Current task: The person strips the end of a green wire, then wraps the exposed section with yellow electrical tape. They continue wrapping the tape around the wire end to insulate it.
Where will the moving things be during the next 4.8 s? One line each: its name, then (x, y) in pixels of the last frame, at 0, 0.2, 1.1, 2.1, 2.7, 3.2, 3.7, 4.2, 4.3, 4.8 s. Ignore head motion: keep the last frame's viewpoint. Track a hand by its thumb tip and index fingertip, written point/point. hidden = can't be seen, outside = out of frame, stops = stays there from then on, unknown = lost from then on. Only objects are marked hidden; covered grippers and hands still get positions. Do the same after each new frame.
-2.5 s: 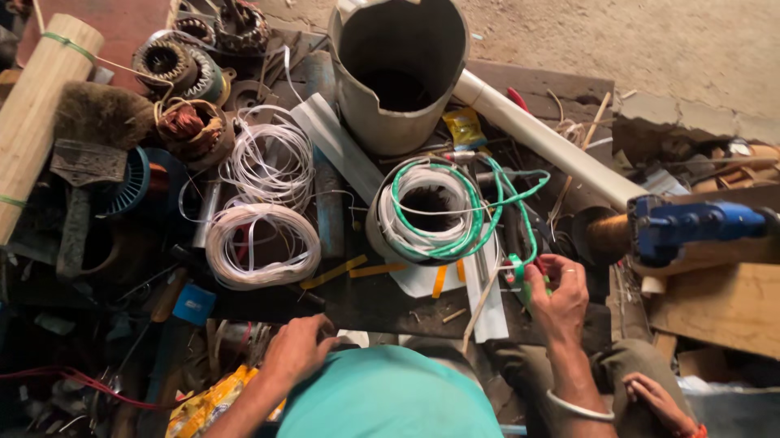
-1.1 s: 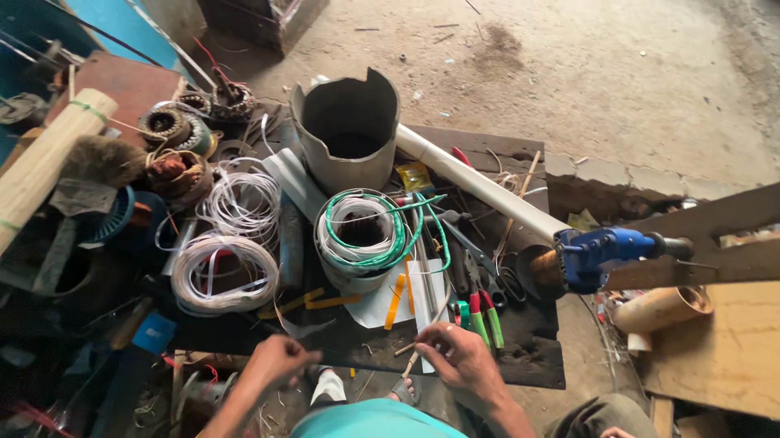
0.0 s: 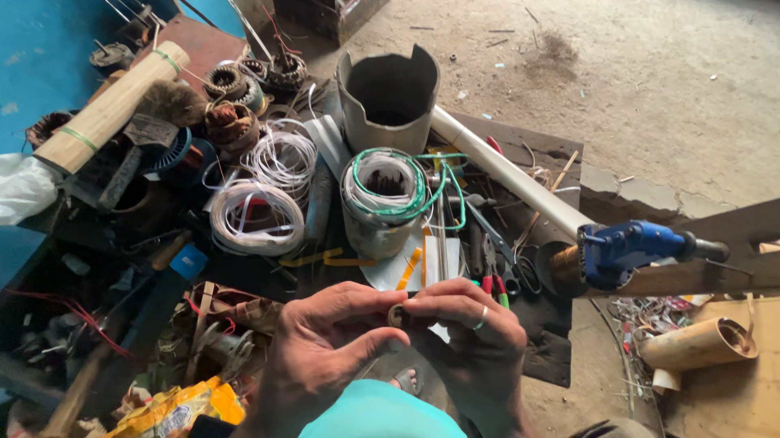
black tape strip with yellow backing: (397, 316) (410, 331) (457, 358) (532, 361) (526, 370) (536, 352) (638, 391) (548, 383) (544, 380) (519, 331)
left hand: (394, 337)/(402, 303) (404, 344)/(415, 317) (399, 364)/(407, 350) (542, 387)/(538, 336) (420, 370)/(439, 368) (421, 352)/(434, 339) (446, 375)/(438, 333) (498, 390)/(531, 376) (475, 382)/(505, 375) (405, 334)/(424, 324)
right hand: (405, 336)/(416, 306) (423, 348)/(429, 319) (509, 368)/(532, 326) (538, 364)/(560, 354) (638, 379)/(675, 357) (663, 374)/(701, 358) (672, 371)/(699, 349) (589, 387)/(609, 372) (612, 386)/(632, 369) (634, 348)/(659, 317)

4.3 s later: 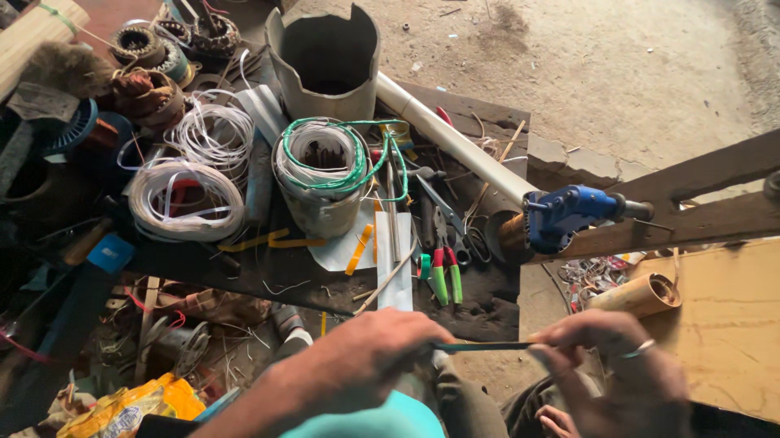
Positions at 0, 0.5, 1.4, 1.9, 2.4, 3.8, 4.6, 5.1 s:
black tape strip with yellow backing: (481, 347) (459, 301) (371, 314) (364, 273) (364, 278) (402, 284) (387, 233) (404, 287)
black-handled scissors: (455, 221) (455, 221) (456, 222) (454, 220) (461, 225) (472, 297) (482, 278) (474, 273)
left hand: (415, 356)/(444, 346) (345, 313)/(365, 302) (359, 326)/(383, 309) (343, 313)/(361, 282) (342, 312)/(361, 279) (395, 303)/(411, 264) (396, 246)/(404, 225) (376, 298)/(382, 289)
right hand: (545, 347)/(562, 329) (567, 308)/(589, 277) (452, 246)/(466, 235) (444, 263)/(458, 238) (467, 258)/(478, 229) (489, 319)/(491, 283) (468, 312)/(497, 278) (426, 286)/(417, 257)

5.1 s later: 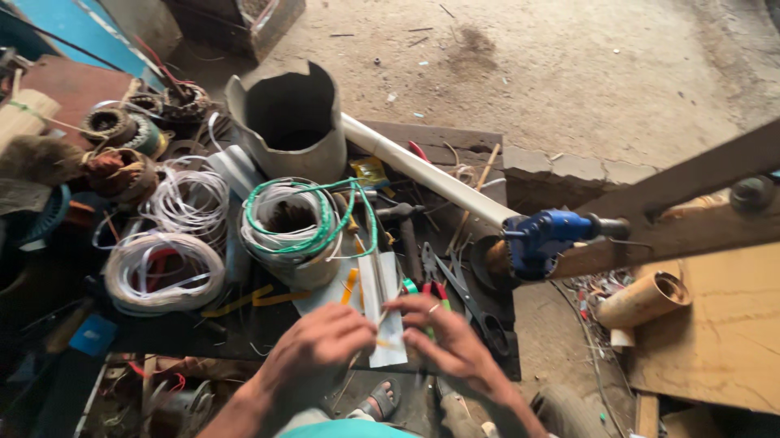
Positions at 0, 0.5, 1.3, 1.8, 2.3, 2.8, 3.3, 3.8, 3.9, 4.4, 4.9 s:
black tape strip with yellow backing: (383, 341) (317, 354) (250, 305) (279, 304) (286, 277) (294, 250) (307, 245) (306, 269) (307, 268) (303, 249) (325, 263)
left hand: (355, 357)/(360, 347) (300, 350)/(304, 337) (220, 301)/(238, 292) (251, 301)/(260, 287) (272, 257)/(280, 271) (266, 207)/(285, 243) (277, 234)/(291, 235) (280, 246)/(290, 255) (280, 250)/(290, 261) (292, 252)/(302, 255) (276, 249)/(291, 253)
right hand: (407, 336)/(395, 306) (342, 360)/(339, 349) (272, 316)/(271, 295) (299, 309)/(305, 297) (288, 289)/(299, 278) (310, 264)/(313, 249) (327, 256)/(332, 247) (323, 270)/(323, 268) (325, 271)/(323, 269) (304, 266)/(311, 243) (360, 265)/(353, 266)

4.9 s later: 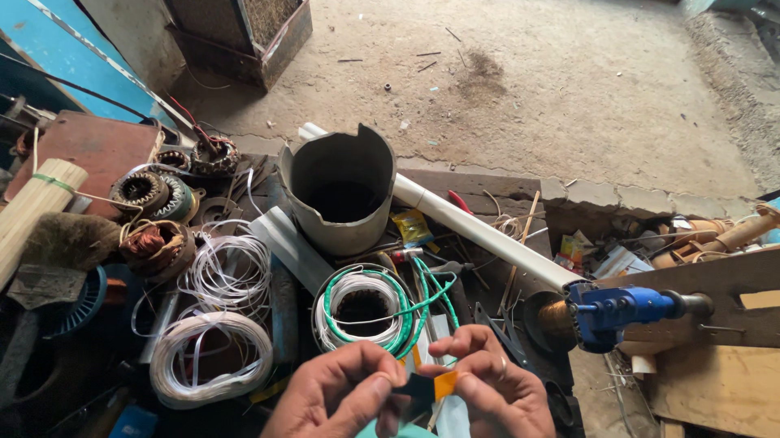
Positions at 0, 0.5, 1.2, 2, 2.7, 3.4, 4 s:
black tape strip with yellow backing: (433, 387) (429, 413) (418, 381) (402, 354) (398, 371) (394, 315) (391, 350)
green wire: (407, 310) (407, 310) (407, 310) (412, 313) (413, 337) (410, 354) (401, 308)
left hand: (387, 382)/(398, 380) (404, 400)/(403, 399) (372, 331)/(368, 309) (379, 327)/(391, 314) (384, 353)/(387, 338) (384, 342)/(382, 327) (381, 340)/(383, 330)
right hand: (464, 382)/(456, 383) (441, 417)/(429, 366) (415, 359)/(409, 353) (406, 333)/(402, 327) (427, 353)/(424, 341) (398, 305)/(405, 308) (405, 363)/(387, 320)

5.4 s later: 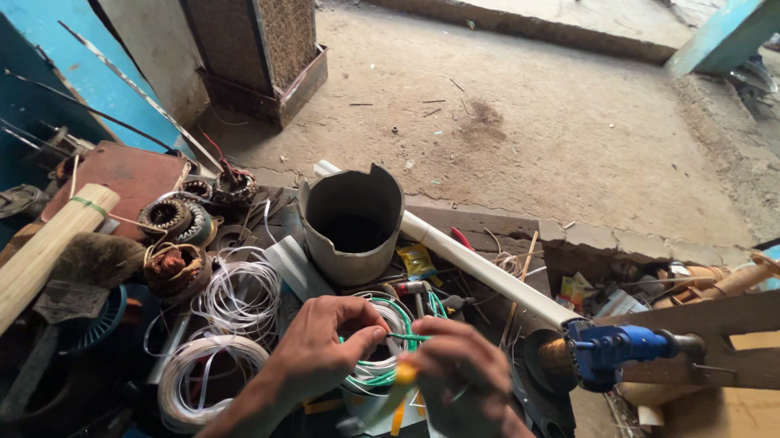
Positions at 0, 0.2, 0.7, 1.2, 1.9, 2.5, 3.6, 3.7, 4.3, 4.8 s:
black tape strip with yellow backing: (400, 380) (415, 317) (424, 321) (409, 339) (403, 332) (388, 362) (426, 315) (436, 307) (377, 371) (386, 290)
green wire: (405, 337) (412, 350) (422, 346) (413, 355) (418, 346) (398, 336) (416, 353) (413, 353) (398, 339) (408, 354)
left hand: (381, 335)/(382, 336) (390, 348)/(386, 326) (390, 357)/(395, 342) (393, 348)/(390, 341) (389, 353)/(386, 346) (381, 335)/(381, 331) (390, 355)/(386, 355) (389, 358)/(385, 359) (381, 333)/(379, 332) (392, 357)/(390, 336)
right hand: (412, 359)/(409, 348) (413, 300)/(411, 306) (433, 297)/(411, 296) (404, 362)/(416, 294) (465, 314)/(440, 300) (394, 358)/(393, 352) (450, 276)/(424, 276) (450, 300)/(449, 278) (386, 363)/(385, 356) (394, 314)/(401, 331)

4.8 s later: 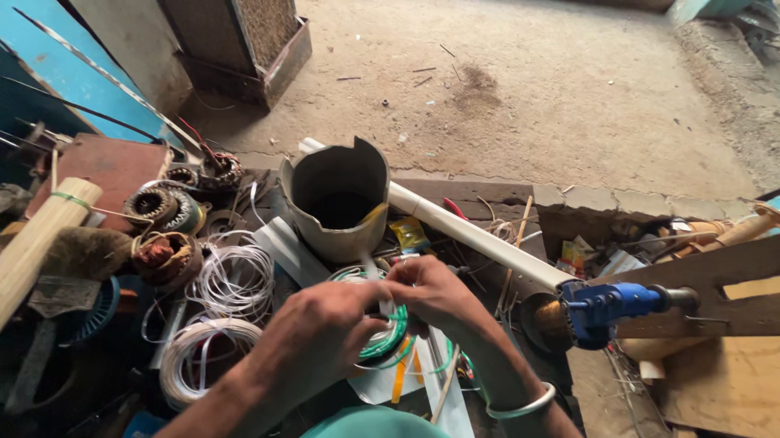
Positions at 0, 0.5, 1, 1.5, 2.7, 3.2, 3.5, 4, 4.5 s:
black tape strip with yellow backing: (369, 262) (366, 342) (382, 308) (397, 291) (375, 355) (388, 303) (403, 287) (365, 342) (369, 339)
green wire: (392, 322) (386, 324) (394, 340) (392, 333) (379, 308) (386, 328) (397, 328) (388, 319) (370, 322)
left hand: (376, 327)/(374, 307) (363, 310)/(369, 320) (371, 340)/(365, 323) (379, 326)/(368, 323) (362, 309)/(356, 310) (366, 332)/(362, 309) (365, 334)/(362, 320) (359, 338)/(356, 331) (358, 334)/(360, 337)
right hand: (381, 286)/(389, 302) (381, 318)/(375, 308) (369, 291)/(378, 308) (389, 252)/(371, 272) (377, 339)/(374, 334) (369, 288)/(372, 298) (394, 277)/(381, 270) (390, 345)/(378, 305) (377, 329)/(382, 315)

